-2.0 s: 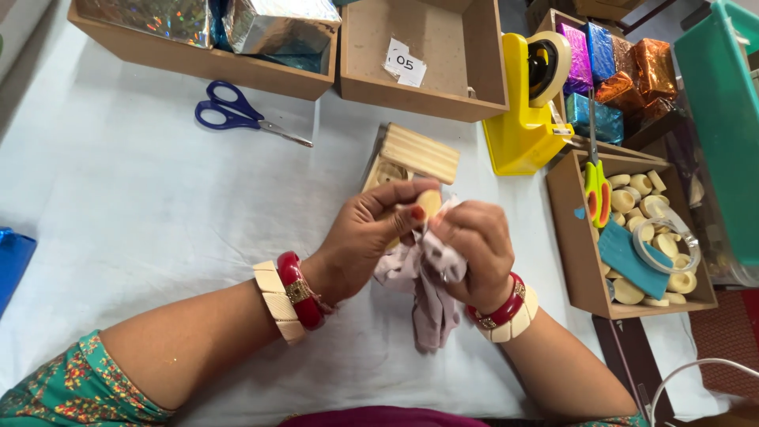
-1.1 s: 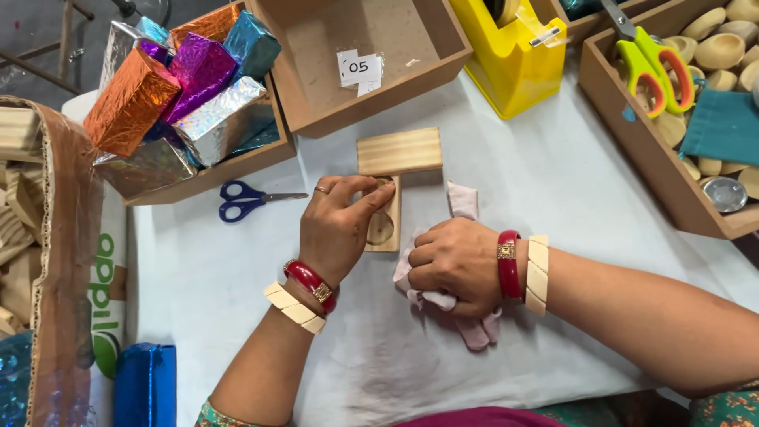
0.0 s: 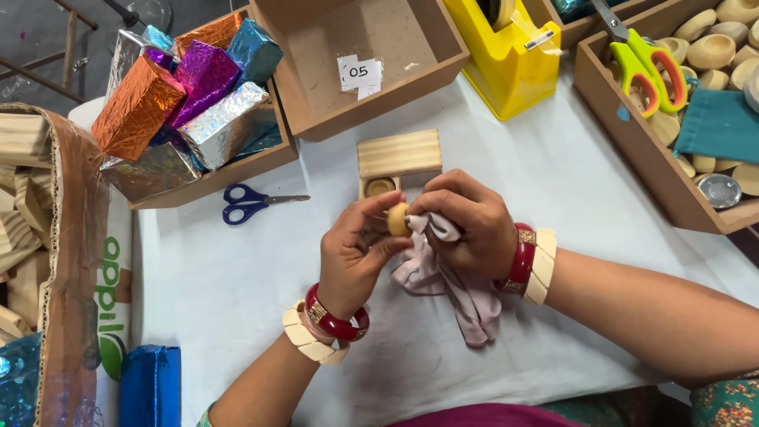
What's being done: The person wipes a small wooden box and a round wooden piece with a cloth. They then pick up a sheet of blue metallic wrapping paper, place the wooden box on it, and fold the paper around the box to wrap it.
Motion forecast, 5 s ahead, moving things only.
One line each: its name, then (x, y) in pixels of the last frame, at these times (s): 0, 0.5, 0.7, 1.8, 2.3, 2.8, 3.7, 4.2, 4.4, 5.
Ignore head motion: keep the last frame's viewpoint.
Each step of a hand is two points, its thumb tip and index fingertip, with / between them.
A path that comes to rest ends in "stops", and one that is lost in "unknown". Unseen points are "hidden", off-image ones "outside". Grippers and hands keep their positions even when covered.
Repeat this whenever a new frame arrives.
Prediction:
small wooden box with swivel lid: (389, 176) (389, 176) (389, 176) (389, 176) (389, 176) (389, 176) (364, 206) (390, 216) (393, 214) (398, 216)
round wooden piece: (398, 219) (389, 221) (394, 225) (394, 229) (380, 223) (380, 230) hidden hidden hidden hidden
pale pink cloth: (448, 275) (449, 274) (450, 277) (459, 285) (452, 259) (455, 254) (441, 264) (448, 235) (438, 231) (447, 211)
left hand: (403, 237)/(397, 197) (387, 232)/(392, 203) (402, 240)/(389, 203) (417, 249)/(348, 180) (386, 222)/(376, 213) (383, 222)/(368, 214) (403, 244)/(336, 167) (408, 245)/(343, 175) (411, 247)/(347, 176) (412, 249)/(339, 176)
right hand: (429, 226)/(415, 207) (422, 235)/(403, 224) (418, 238)/(409, 227) (423, 244)/(403, 238) (446, 196)/(426, 183) (450, 185)/(431, 158) (422, 210)/(412, 186) (444, 187)/(416, 176) (428, 192)/(408, 174) (438, 169)/(424, 148)

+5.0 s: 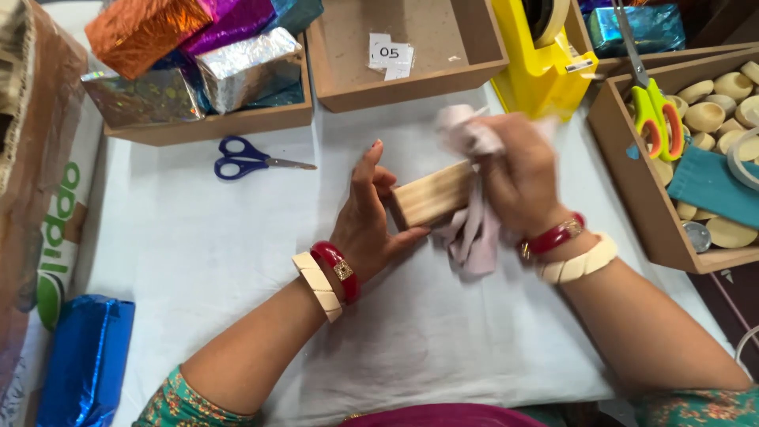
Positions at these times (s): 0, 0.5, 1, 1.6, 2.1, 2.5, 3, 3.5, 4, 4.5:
small wooden box with swivel lid: (432, 196) (436, 198) (442, 198) (451, 198) (439, 198) (441, 183) (425, 169) (421, 170) (411, 167) (417, 162)
pale pink cloth: (474, 202) (484, 211) (432, 224) (522, 170) (446, 148) (510, 175) (492, 188) (508, 156) (463, 155) (549, 133)
left hand: (425, 235)/(377, 144) (427, 233)/(405, 158) (418, 234)/(419, 178) (428, 242)/(410, 177) (434, 224)/(412, 176) (435, 217)/(408, 181) (474, 251)/(448, 165) (429, 198)/(394, 131) (425, 201)/(397, 147) (424, 202)/(395, 146)
right hand: (475, 158)/(467, 135) (449, 164)/(464, 155) (450, 240)/(433, 239) (506, 174)/(500, 159) (459, 157)/(458, 160) (509, 147)/(502, 149) (486, 170)/(475, 159) (495, 151)/(505, 138) (463, 167)/(475, 156) (561, 124)/(578, 111)

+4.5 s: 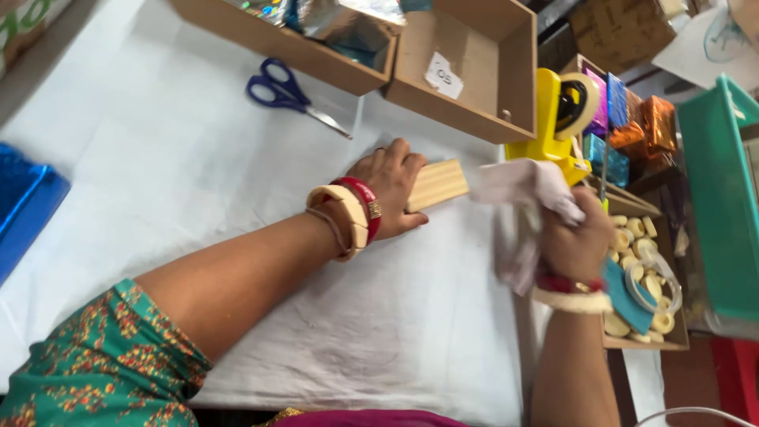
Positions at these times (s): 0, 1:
small wooden box with swivel lid: (434, 185) (439, 165)
pale pink cloth: (528, 208) (551, 219)
left hand: (422, 222)/(417, 163) (442, 155)/(421, 82)
right hand: (540, 204)/(553, 200) (446, 202)/(476, 153)

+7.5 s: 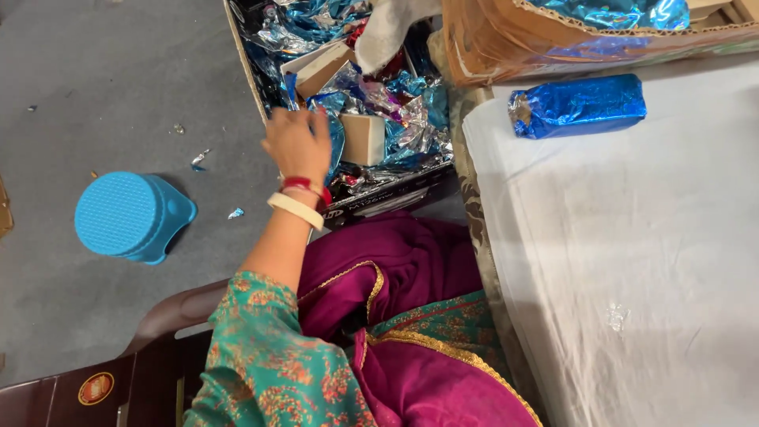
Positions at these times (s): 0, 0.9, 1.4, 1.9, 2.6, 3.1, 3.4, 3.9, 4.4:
blue metallic wrapping sheet with silver back: hidden (319, 5) (708, 204) outside outside outside outside outside outside
left hand: (322, 114)/(313, 120) outside outside outside outside outside outside outside outside

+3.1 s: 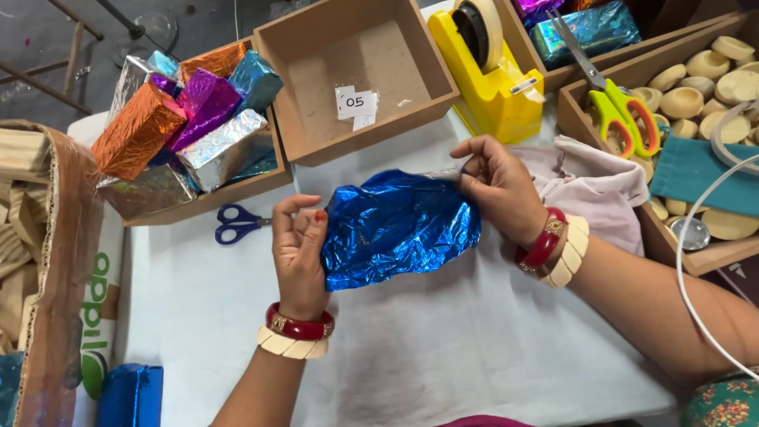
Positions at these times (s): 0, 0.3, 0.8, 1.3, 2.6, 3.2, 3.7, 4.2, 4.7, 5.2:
blue metallic wrapping sheet with silver back: (400, 229) (407, 235) (432, 251) (409, 234) (410, 261) (396, 250) (392, 233) (380, 227) (404, 256) (396, 234)
left hand: (322, 216)/(315, 201) (377, 243)/(365, 217) (397, 263)/(381, 220) (348, 224)/(332, 211) (348, 207)/(341, 218) (331, 203)/(328, 217) (332, 209)/(342, 205) (313, 208)/(320, 201) (326, 216)/(322, 214) (416, 279)/(420, 261)
right hand: (461, 179)/(457, 153) (448, 195)/(443, 167) (449, 203)/(451, 203) (453, 176)/(456, 172) (444, 198)/(441, 192) (448, 199)/(446, 188) (413, 293)/(380, 226) (416, 290)/(393, 273) (432, 321)/(425, 314) (427, 240)/(410, 224)

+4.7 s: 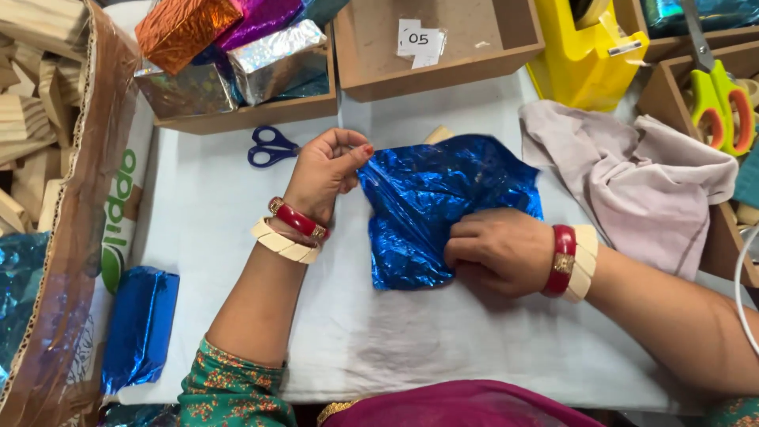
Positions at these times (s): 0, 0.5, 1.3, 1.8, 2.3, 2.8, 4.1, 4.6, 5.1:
small wooden box with swivel lid: (440, 136) (440, 136) (440, 136) (440, 136) (440, 136) (440, 136) (440, 136) (421, 104) (449, 159)
blue metallic wrapping sheet with silver back: (445, 204) (444, 177) (453, 175) (440, 169) (453, 195) (451, 196) (431, 215) stops
left hand: (367, 146)/(361, 143) (453, 230)/(461, 212) (465, 269)/(468, 168) (407, 218)/(426, 188) (378, 132)/(365, 122) (437, 227)/(442, 185) (433, 267)/(456, 160) (456, 267)/(479, 160) (437, 264)/(437, 135)
right hand: (463, 275)/(457, 267) (480, 189)/(467, 168) (481, 202)/(489, 123) (514, 209)/(510, 192) (518, 140)/(525, 148) (508, 153)/(518, 146) (487, 212)/(469, 151) (451, 126)/(438, 75) (473, 187)/(470, 141)

